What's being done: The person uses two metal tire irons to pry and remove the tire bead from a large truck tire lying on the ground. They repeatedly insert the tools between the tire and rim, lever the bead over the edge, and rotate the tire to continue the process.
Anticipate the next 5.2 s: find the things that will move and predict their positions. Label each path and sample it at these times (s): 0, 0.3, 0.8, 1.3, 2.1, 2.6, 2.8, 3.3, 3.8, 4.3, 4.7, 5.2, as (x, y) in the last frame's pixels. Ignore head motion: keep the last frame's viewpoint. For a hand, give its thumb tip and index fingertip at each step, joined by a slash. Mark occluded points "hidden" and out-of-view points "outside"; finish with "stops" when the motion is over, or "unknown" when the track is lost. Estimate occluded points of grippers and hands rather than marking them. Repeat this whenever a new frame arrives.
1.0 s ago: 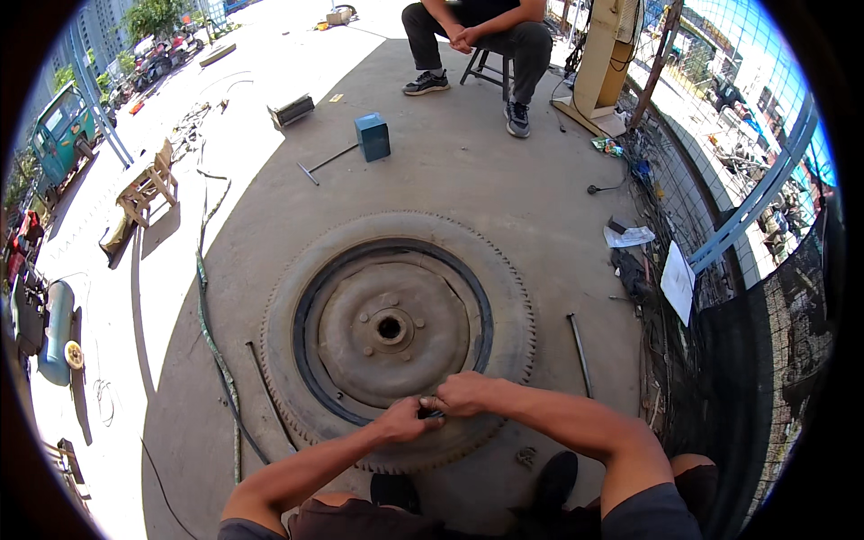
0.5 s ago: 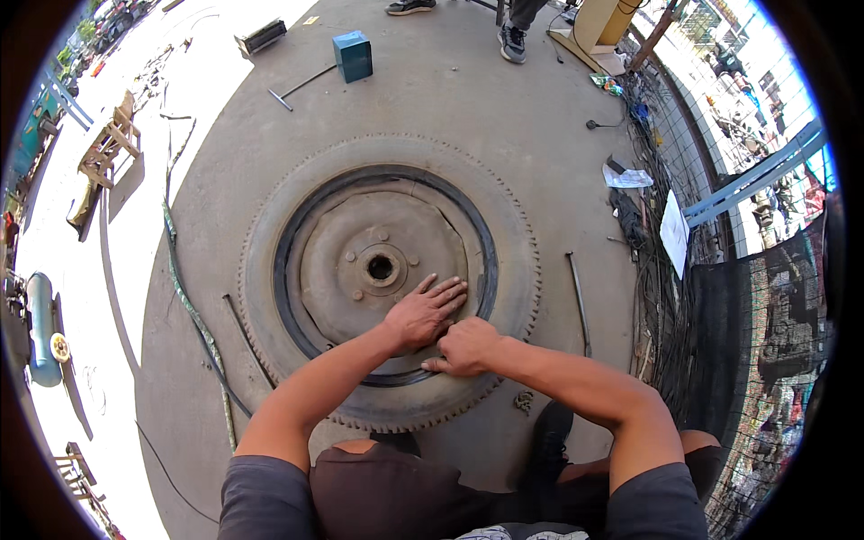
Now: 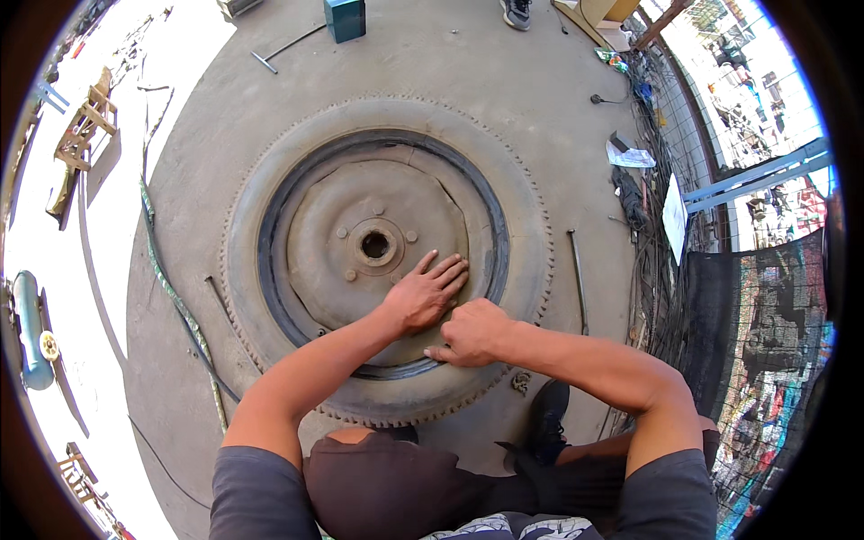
left hand: (451, 301)/(467, 273) (464, 307)/(480, 290) (485, 302)/(488, 297) (482, 298)/(471, 290) (463, 312)/(457, 300) (496, 292)/(502, 284) (493, 300)/(498, 291) (494, 314)/(501, 303) (492, 311)/(501, 301) (480, 305)/(486, 292) (470, 300)/(461, 292) (471, 285)/(476, 279)
right hand: (436, 354)/(466, 341) (432, 351)/(459, 339) (434, 338)/(458, 331) (437, 338)/(462, 334) (439, 346)/(460, 344) (437, 321)/(456, 319) (433, 334)/(455, 334) (426, 356)/(449, 354) (430, 347)/(453, 346) (433, 342)/(453, 339) (439, 334)/(456, 330) (448, 329)/(461, 321)

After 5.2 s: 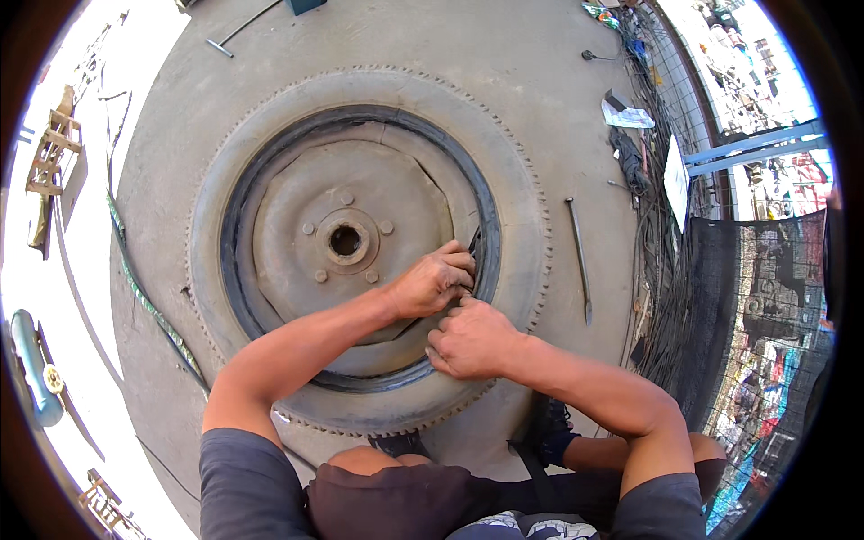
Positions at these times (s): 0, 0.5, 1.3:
black rubber tire liner flap: (468, 265) (459, 263) (451, 249)
left hand: (461, 296)/(466, 290) (446, 287)/(449, 281) (430, 269)/(433, 261)
right hand: (434, 356)/(450, 344) (434, 352)/(449, 342) (447, 335)/(457, 327)

